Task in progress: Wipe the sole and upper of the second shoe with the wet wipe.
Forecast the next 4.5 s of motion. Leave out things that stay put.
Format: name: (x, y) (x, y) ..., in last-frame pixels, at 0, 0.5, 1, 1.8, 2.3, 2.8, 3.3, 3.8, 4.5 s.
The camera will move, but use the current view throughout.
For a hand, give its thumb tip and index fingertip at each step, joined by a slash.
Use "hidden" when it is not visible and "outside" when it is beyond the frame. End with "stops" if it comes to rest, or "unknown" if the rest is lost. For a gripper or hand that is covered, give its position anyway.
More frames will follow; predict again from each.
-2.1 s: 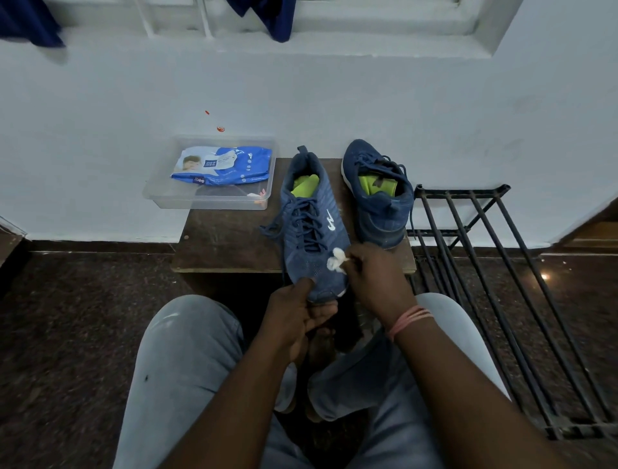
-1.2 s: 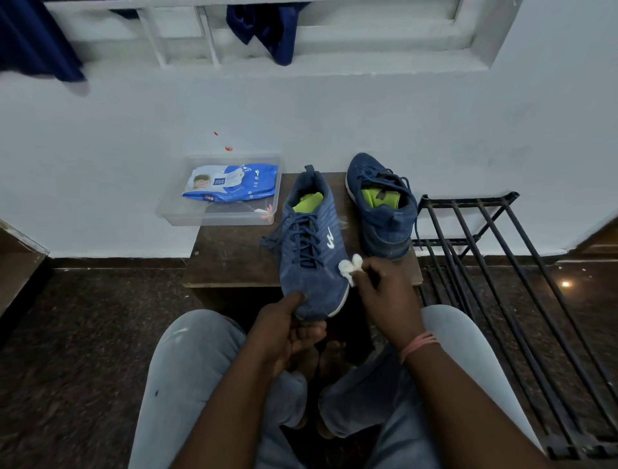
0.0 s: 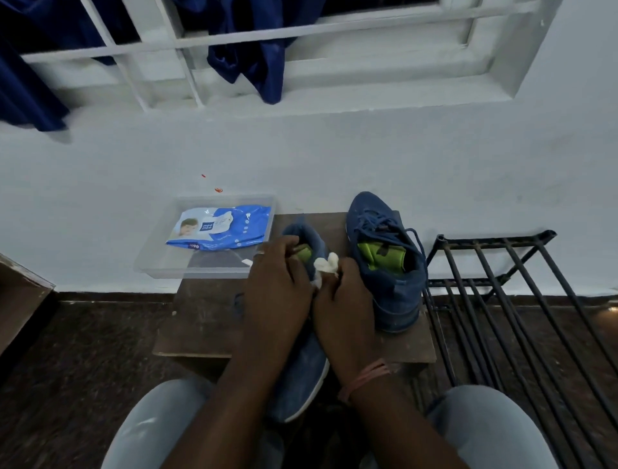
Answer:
blue sneaker: (305, 334) (286, 320) (276, 384) (255, 459) (250, 416) (214, 447) (245, 440) (276, 414) (212, 304)
white wet wipe: (325, 267) (322, 265) (244, 251) (160, 293) (132, 296) (179, 302) (202, 273) (255, 267) (203, 338)
left hand: (291, 254)/(300, 243) (312, 224)/(306, 242) (213, 230)/(269, 249) (182, 290)/(201, 282) (165, 292)/(211, 287) (135, 272)/(211, 281) (174, 270)/(235, 270) (186, 282)/(259, 268) (149, 273)/(200, 253)
right hand: (329, 271)/(328, 282) (329, 266)/(324, 273) (271, 247)/(258, 231) (182, 303)/(187, 304) (152, 311)/(166, 288) (203, 321)/(191, 320) (230, 276)/(212, 274) (271, 274)/(263, 269) (214, 365)/(207, 324)

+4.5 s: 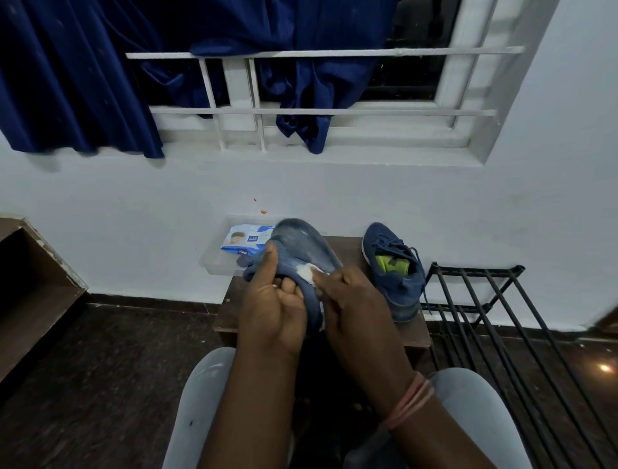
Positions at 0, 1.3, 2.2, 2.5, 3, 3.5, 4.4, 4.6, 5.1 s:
blue sneaker: (301, 266) (328, 271) (338, 270) (328, 266) (319, 280) (320, 277) (309, 280) (309, 272) (314, 259)
white wet wipe: (308, 275) (355, 272) (295, 269) (324, 275) (325, 264) (364, 282) (372, 275) (362, 263) (341, 252)
left hand: (273, 242)/(295, 237) (265, 283)/(257, 290) (259, 285)/(254, 293) (263, 280)/(257, 292) (268, 283)/(263, 291) (257, 282)/(250, 290) (246, 241)/(264, 243) (270, 244)/(274, 230) (305, 219)/(314, 230)
right hand: (318, 284)/(305, 271) (373, 273)/(365, 264) (312, 278)/(301, 270) (338, 283)/(327, 275) (340, 278)/(327, 270) (377, 289)/(368, 278) (384, 282)/(382, 259) (376, 273)/(370, 256) (353, 270)/(339, 237)

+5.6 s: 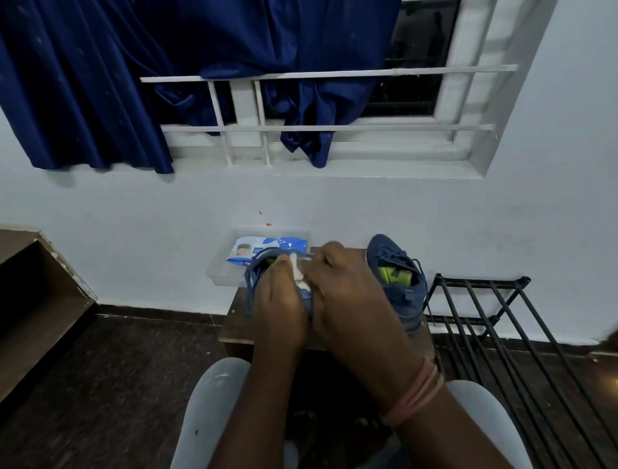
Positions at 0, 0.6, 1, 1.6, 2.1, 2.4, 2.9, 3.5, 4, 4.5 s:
blue sneaker: (295, 280) (305, 303) (308, 294) (311, 296) (322, 300) (311, 294) (330, 311) (327, 316) (328, 311) (323, 285)
white wet wipe: (299, 272) (303, 288) (324, 282) (322, 277) (327, 274) (327, 310) (346, 297) (340, 303) (328, 288) (343, 240)
left hand: (278, 261)/(289, 259) (276, 269)/(290, 274) (303, 249)/(301, 267) (297, 286)/(305, 298) (315, 294)/(314, 317) (306, 294)/(310, 316) (316, 292)/(311, 317) (315, 292)/(317, 309) (312, 267)/(317, 282) (324, 245)/(323, 245)
right hand: (312, 278)/(305, 282) (311, 278)/(308, 285) (343, 291)/(331, 273) (326, 272)/(315, 273) (334, 274)/(326, 285) (335, 302)/(332, 321) (353, 289)/(365, 313) (349, 293)/(354, 309) (343, 284)/(335, 291) (356, 241)/(348, 230)

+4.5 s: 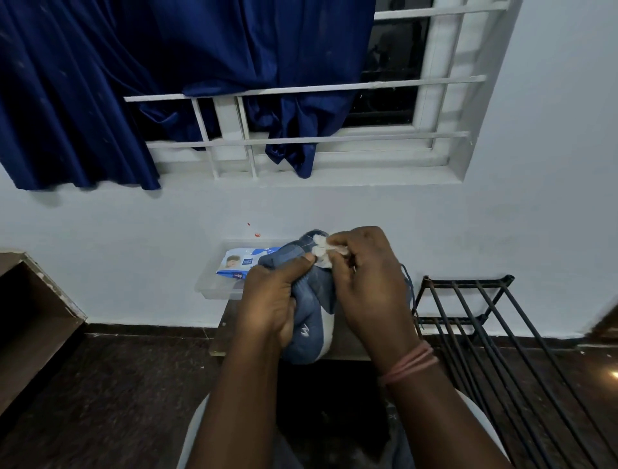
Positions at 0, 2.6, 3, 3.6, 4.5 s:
blue sneaker: (309, 295) hidden hidden (286, 293) (290, 289)
white wet wipe: (325, 250) (315, 290) (319, 283) (313, 275) (318, 283)
right hand: (337, 251)/(329, 241) (316, 286)/(311, 289) (317, 280)/(313, 287) (318, 273)/(316, 271) (334, 290)/(328, 277)

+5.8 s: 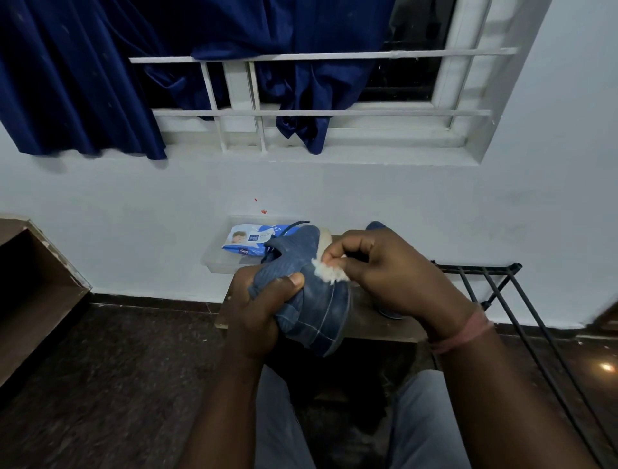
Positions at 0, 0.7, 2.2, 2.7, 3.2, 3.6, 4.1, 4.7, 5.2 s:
blue sneaker: (309, 288) (315, 292) (304, 306) (305, 303) (324, 287) (316, 300) (335, 305) (338, 300) (337, 295)
white wet wipe: (329, 271) (331, 258) (344, 325) (309, 327) (325, 298) (319, 283) (365, 272) (385, 299) (362, 262)
left hand: (298, 275)/(301, 290) (298, 265)/(300, 276) (246, 319)/(254, 309) (245, 313)/(250, 330) (284, 320)/(282, 321) (280, 283)/(285, 288) (327, 302)/(320, 291) (327, 291)/(319, 292) (331, 281)/(321, 283)
right hand: (329, 262)/(321, 267) (340, 255)/(330, 256) (340, 318)/(331, 325) (294, 339)/(310, 323) (324, 311)/(329, 290) (328, 292)/(323, 273) (354, 272)/(363, 269) (371, 290)/(368, 292) (354, 254)/(358, 243)

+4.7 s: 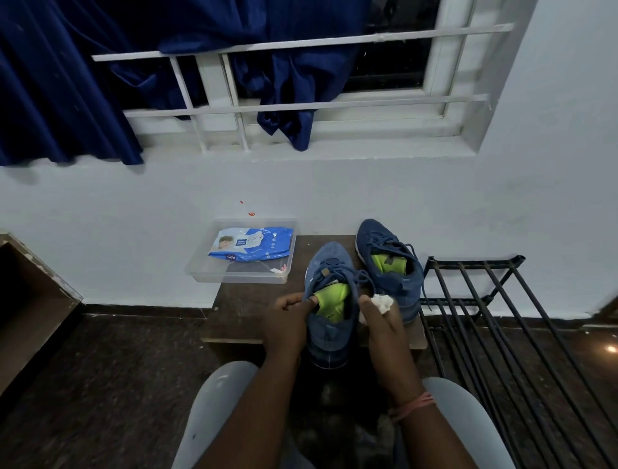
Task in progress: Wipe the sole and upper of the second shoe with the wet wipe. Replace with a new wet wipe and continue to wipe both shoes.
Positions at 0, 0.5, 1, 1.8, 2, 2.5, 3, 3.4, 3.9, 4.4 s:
white wet wipe: (379, 306) (353, 266) (327, 241) (320, 241) (322, 240) (317, 247) (313, 246) (312, 243) (268, 246) (258, 267)
left hand: (316, 300)/(308, 301) (320, 288)/(311, 290) (296, 225)/(304, 235) (297, 236)/(307, 233) (305, 233)/(315, 232) (312, 239)/(313, 236) (299, 237)/(304, 234) (305, 244)/(306, 236) (257, 244)/(260, 241) (237, 248)/(236, 241)
right hand: (362, 298)/(359, 300) (343, 259)/(347, 247) (329, 236)/(321, 232) (340, 229)/(341, 222) (334, 226)/(335, 222) (326, 227)/(329, 216) (334, 233)/(322, 230) (319, 230)/(320, 229) (268, 241)/(268, 234) (265, 225)/(274, 230)

